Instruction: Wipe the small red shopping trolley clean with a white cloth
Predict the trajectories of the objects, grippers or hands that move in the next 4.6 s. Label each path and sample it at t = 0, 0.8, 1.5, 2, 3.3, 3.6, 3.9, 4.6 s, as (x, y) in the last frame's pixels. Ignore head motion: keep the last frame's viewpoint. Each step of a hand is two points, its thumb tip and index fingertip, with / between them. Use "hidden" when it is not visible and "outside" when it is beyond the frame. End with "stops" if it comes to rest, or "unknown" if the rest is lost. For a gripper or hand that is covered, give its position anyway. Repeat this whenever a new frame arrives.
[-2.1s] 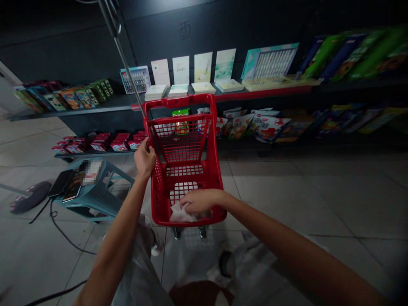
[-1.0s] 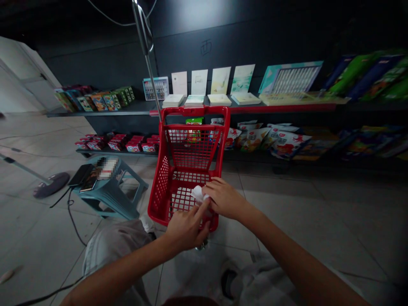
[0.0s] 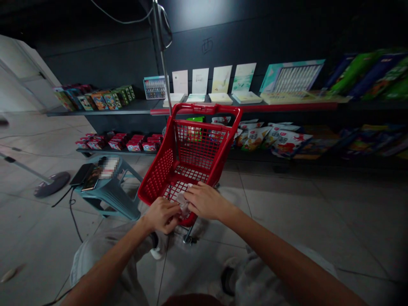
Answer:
small red shopping trolley: (191, 165) (207, 162) (226, 162) (217, 159) (215, 150) (215, 149) stops
white cloth: (184, 202) (200, 180) (177, 202) (222, 161) (192, 172) (243, 149) (252, 161) (198, 170)
left hand: (174, 217)/(178, 217) (168, 199)/(168, 203) (175, 192)/(172, 196) (163, 175)/(164, 176) (192, 174)/(181, 185) (196, 173)/(185, 182) (196, 173)/(186, 181) (193, 169)/(184, 177)
right hand: (187, 203)/(187, 200) (207, 181)/(206, 181) (179, 198)/(179, 198) (229, 161)/(226, 157) (195, 185)/(191, 176) (237, 161)/(243, 154) (249, 160)/(255, 157) (188, 181)/(187, 171)

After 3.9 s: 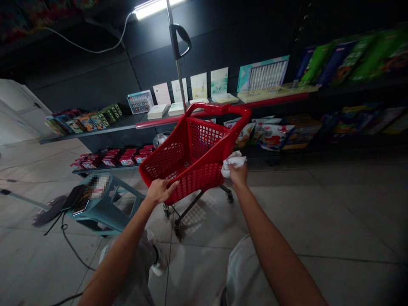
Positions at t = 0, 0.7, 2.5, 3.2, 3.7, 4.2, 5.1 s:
white cloth: (233, 162) (180, 179) hidden (205, 186) (191, 192) (191, 192) (238, 152)
right hand: (229, 162)/(235, 158) (172, 191)/(169, 182) unknown

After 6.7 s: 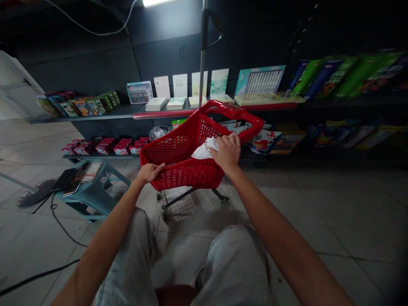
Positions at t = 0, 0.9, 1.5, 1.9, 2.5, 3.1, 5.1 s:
small red shopping trolley: (194, 153) (193, 151) (189, 150) (187, 149) (193, 151) (195, 151) (186, 141)
white cloth: (208, 149) (203, 148) (198, 148) (196, 149) (201, 150) (202, 152) (183, 159)
left hand: (164, 165)/(158, 177) (163, 162)/(159, 170) (158, 162)/(158, 165) (156, 159)/(156, 163) (155, 155)/(154, 161) (153, 158)/(151, 164) (186, 152)/(183, 157)
right hand: (211, 147)/(215, 142) (208, 145)/(213, 143) (204, 147)/(208, 143) (203, 149)/(206, 144) (212, 155)/(204, 147) (212, 160)/(206, 148) (194, 161)/(190, 155)

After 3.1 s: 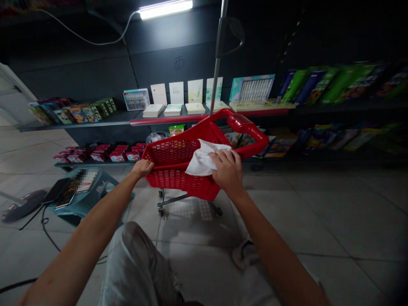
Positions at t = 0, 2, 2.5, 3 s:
small red shopping trolley: (196, 157) (188, 148) (189, 147) (185, 151)
white cloth: (205, 158) (187, 166) (184, 172) (193, 162)
left hand: (153, 165)/(151, 171) (187, 159)/(185, 164) unknown
right hand: (215, 166)/(209, 155) (198, 169)/(194, 162) (197, 174)/(191, 168) (207, 162)/(199, 158)

